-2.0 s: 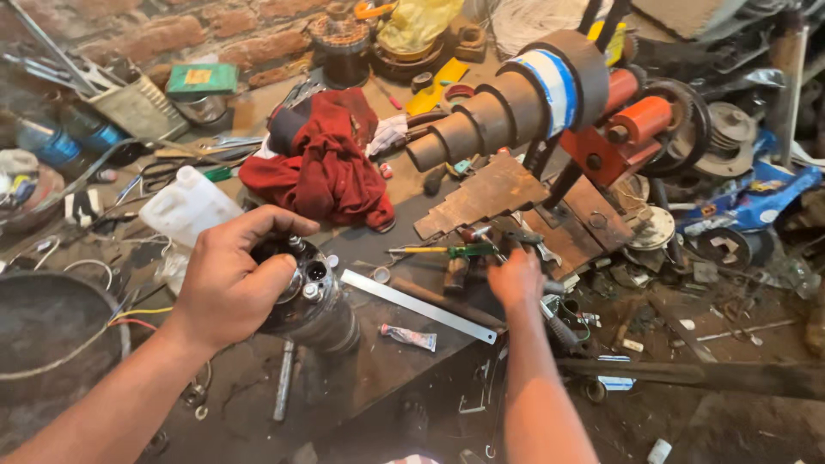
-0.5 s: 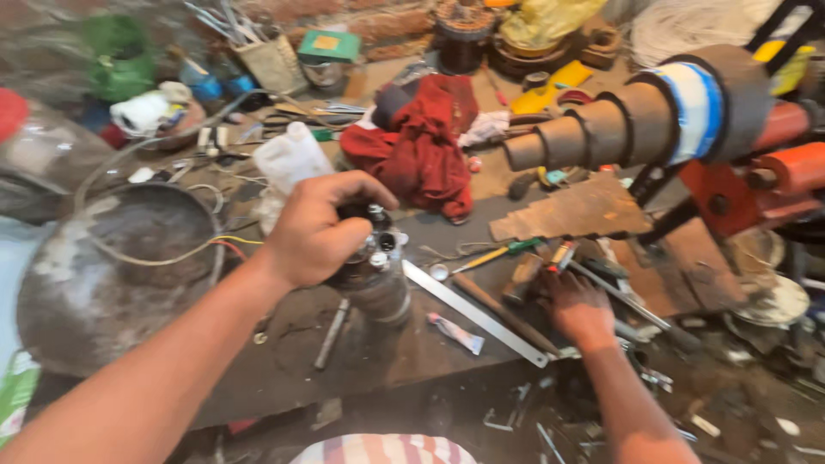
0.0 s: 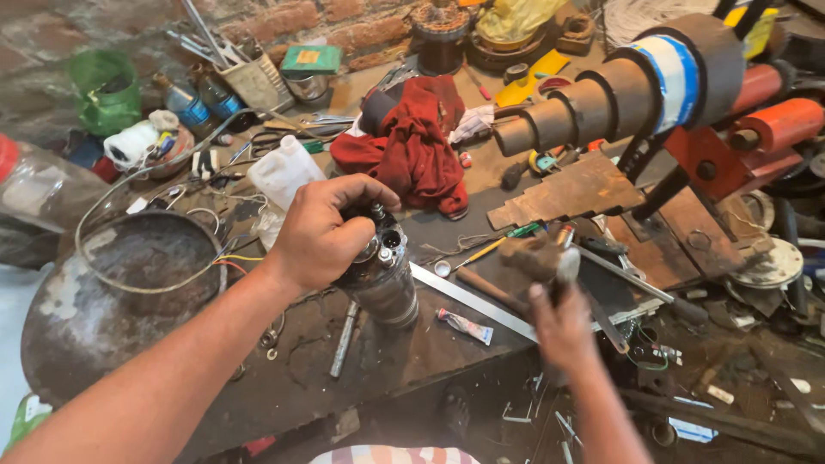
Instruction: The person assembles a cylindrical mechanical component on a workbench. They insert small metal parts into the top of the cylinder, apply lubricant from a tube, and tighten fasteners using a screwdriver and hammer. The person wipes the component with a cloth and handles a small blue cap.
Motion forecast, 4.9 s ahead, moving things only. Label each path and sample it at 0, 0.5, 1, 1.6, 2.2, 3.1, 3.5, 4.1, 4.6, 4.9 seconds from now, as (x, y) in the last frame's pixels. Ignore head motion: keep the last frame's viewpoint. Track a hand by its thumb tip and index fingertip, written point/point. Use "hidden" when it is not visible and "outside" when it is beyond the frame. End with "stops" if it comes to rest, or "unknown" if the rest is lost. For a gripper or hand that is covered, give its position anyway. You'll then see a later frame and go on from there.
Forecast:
small sledge hammer with grey handle: (544, 277) (430, 323) (466, 330) (438, 315) (541, 278) (541, 285) stops
yellow screwdriver with green handle: (498, 244) (498, 244) (498, 244) (498, 244) (498, 244) (535, 261) (505, 330) (496, 324) (495, 336) (501, 320)
left hand: (362, 222)/(389, 205) (369, 216)/(391, 204) (374, 212)/(395, 199) (369, 215)/(391, 201) (366, 223)/(389, 191) (363, 225)/(382, 198) (363, 219)/(382, 199) (370, 216)/(386, 197) (386, 218)/(404, 203) (395, 223)/(411, 203)
right hand: (534, 283)/(541, 279) (421, 326)/(411, 327) (442, 316)/(431, 314) (428, 316)/(421, 317) (528, 285)/(535, 263) (567, 282)/(574, 265) (545, 362)/(551, 334) (538, 345)/(542, 316) (536, 364)/(569, 378) (554, 350)/(593, 341)

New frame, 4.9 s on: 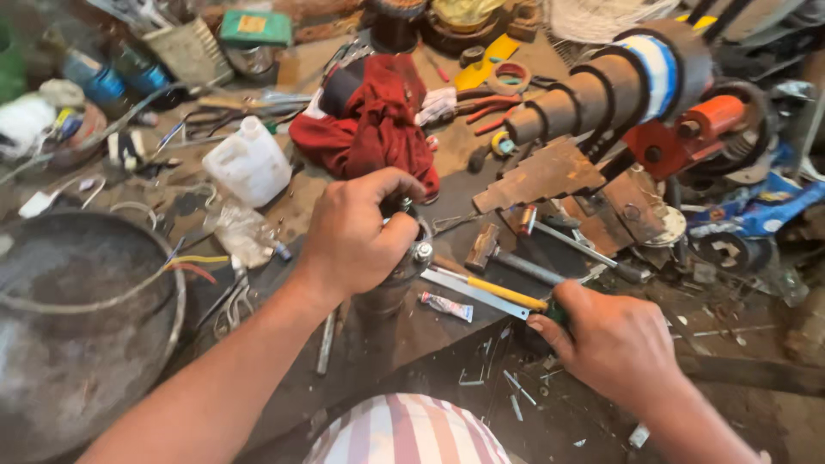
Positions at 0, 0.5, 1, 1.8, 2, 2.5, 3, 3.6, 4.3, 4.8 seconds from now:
cylindrical metal motor: (389, 281) (370, 292) (386, 276) (409, 260) (416, 263) (415, 261) (412, 256) (401, 270) (398, 277) (371, 296)
yellow screwdriver with green handle: (522, 300) (520, 305) (546, 311) (491, 327) (492, 328) (492, 330) (493, 332) (539, 323) (519, 300) (540, 295)
left hand: (404, 212)/(416, 191) (448, 232)/(443, 220) (457, 287)/(457, 273) (400, 280)/(420, 240) (398, 278)/(417, 239) (376, 242)/(392, 231) (377, 236)/(392, 225) (400, 225)/(407, 217) (416, 233)/(415, 224) (436, 242)/(436, 221)
right hand: (539, 319)/(570, 308) (551, 322)/(578, 291) (559, 328)/(583, 301) (631, 338)/(599, 352) unknown

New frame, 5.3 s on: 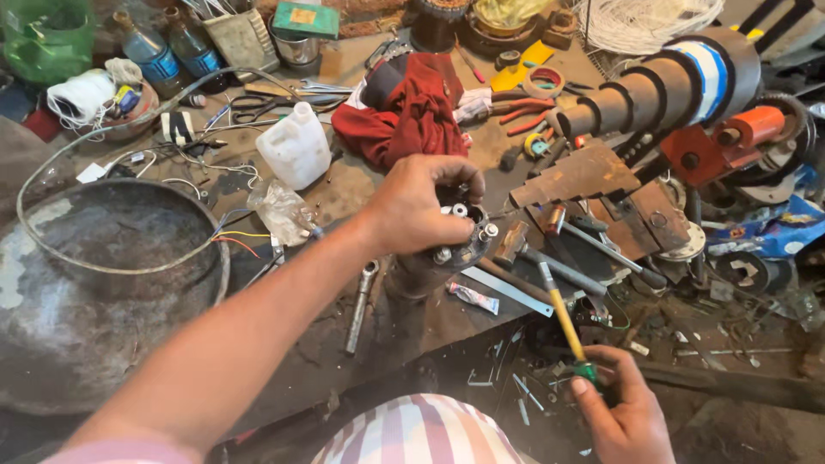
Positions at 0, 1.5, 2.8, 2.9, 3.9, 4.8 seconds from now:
yellow screwdriver with green handle: (570, 335) (522, 322) (554, 322) (554, 327) (515, 365) (530, 354)
left hand: (470, 224)/(473, 199) (475, 167)/(457, 146) (483, 214)/(492, 196) (479, 220)/(493, 194) (472, 205)/(441, 177) (476, 202)/(496, 191)
right hand: (578, 380)/(587, 353) (535, 354)/(543, 327) (578, 349)/(588, 369) (577, 354)/(588, 363) (544, 412)/(548, 385) (548, 407)/(555, 379)

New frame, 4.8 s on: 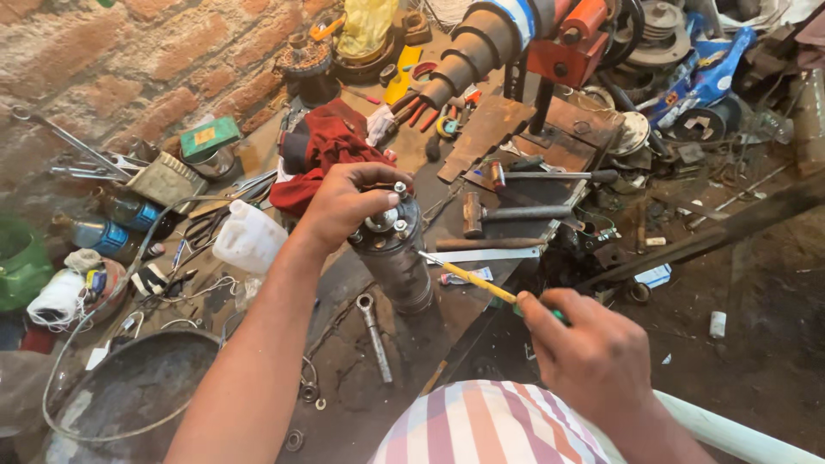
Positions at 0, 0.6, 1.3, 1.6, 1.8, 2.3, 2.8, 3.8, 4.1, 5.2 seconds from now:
cylindrical metal motor: (394, 255) (408, 263) (414, 255) (398, 260) (394, 256) (396, 269) (396, 265) (396, 261) (402, 272) (385, 256)
yellow screwdriver with green handle: (495, 291) (512, 309) (550, 274) (533, 222) (521, 226) (515, 255) (510, 242) (509, 254) (523, 254) (522, 204)
left hand: (392, 200)/(406, 183) (408, 221)/(403, 203) (407, 222)/(394, 207) (383, 239)/(368, 228) (386, 238)/(373, 203) (374, 241)/(381, 230) (377, 234)/(384, 224) (375, 224)/(386, 214) (382, 226)/(391, 218) (363, 209)/(330, 211)
right hand: (534, 325)/(522, 299) (539, 338)/(570, 348) (615, 251)/(611, 264) (652, 188)/(616, 209) (627, 232)/(601, 250) (602, 257)/(600, 279) (587, 249)/(589, 254) (619, 242)/(591, 260) (652, 243)/(607, 267) (578, 158)/(558, 163)

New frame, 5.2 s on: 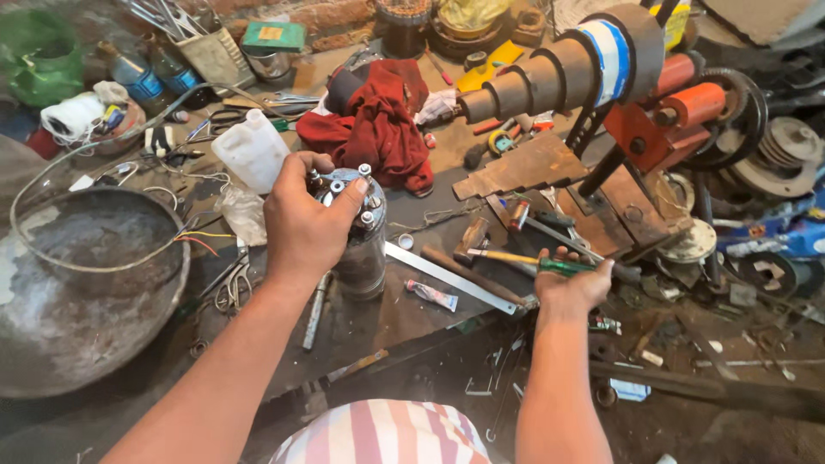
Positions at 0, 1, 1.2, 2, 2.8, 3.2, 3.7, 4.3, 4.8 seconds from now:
cylindrical metal motor: (360, 241) (341, 232) stops
yellow screwdriver with green handle: (531, 262) (529, 226) (529, 226) (529, 226) (529, 226) (529, 226) (529, 226) (529, 226) (522, 217)
small squeeze tube: (432, 295) (432, 295) (432, 295) (419, 297) (310, 337) (330, 333) (328, 347) (273, 300) (242, 297)
tiny white tube cap: hidden hidden hidden (285, 281) (298, 342) (275, 329) (269, 340) (238, 326) (211, 315)
left hand: (358, 185)/(325, 170) (269, 231)/(266, 226) (274, 225)/(275, 224) (296, 275)/(288, 268) (314, 347)/(320, 347) (300, 355)/(302, 324) (300, 354)/(289, 346) (248, 294)/(242, 296) (292, 184)/(268, 144)
right hand: (617, 247)/(592, 241) (461, 319)/(466, 299) (472, 334)/(479, 314) (427, 310)/(432, 297) (331, 351)/(330, 335) (335, 340)/(339, 337) (339, 348)/(340, 354) (431, 309)/(443, 301) (513, 225)/(541, 193)

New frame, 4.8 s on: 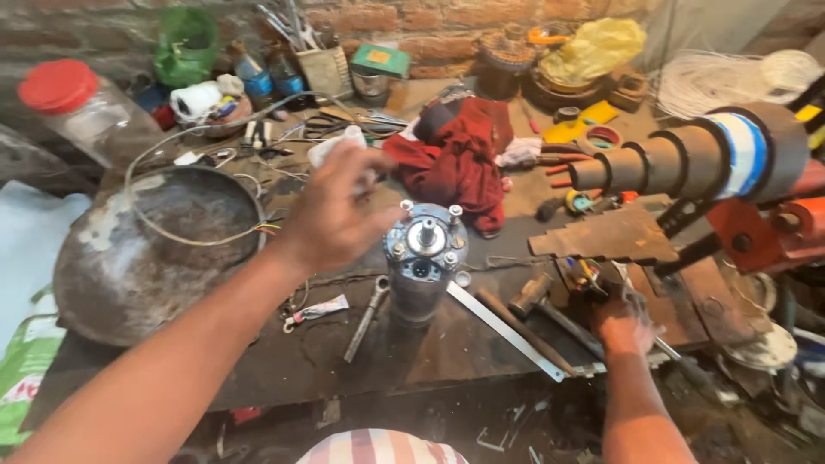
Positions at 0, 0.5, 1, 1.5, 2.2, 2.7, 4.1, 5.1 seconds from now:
cylindrical metal motor: (420, 271) (425, 275) (434, 294) (435, 297) (444, 298) (450, 299) (438, 276) (421, 258)
yellow screwdriver with green handle: (594, 286) (540, 394) (505, 395) (494, 400) (483, 406) (509, 431) (528, 287) hidden
left hand: (394, 216)/(381, 174) (455, 247)/(475, 226) (484, 217)/(466, 205) (492, 224)/(465, 200) (491, 232)/(496, 217) (505, 239)/(505, 221) (415, 256)/(401, 247) (462, 267)/(384, 199)
right hand: (581, 291)/(618, 265) (547, 427)/(556, 394) (515, 442)/(526, 409) (503, 445)/(513, 409) (478, 444)/(498, 463) outside (537, 306)/(551, 291) (444, 305)/(429, 216)

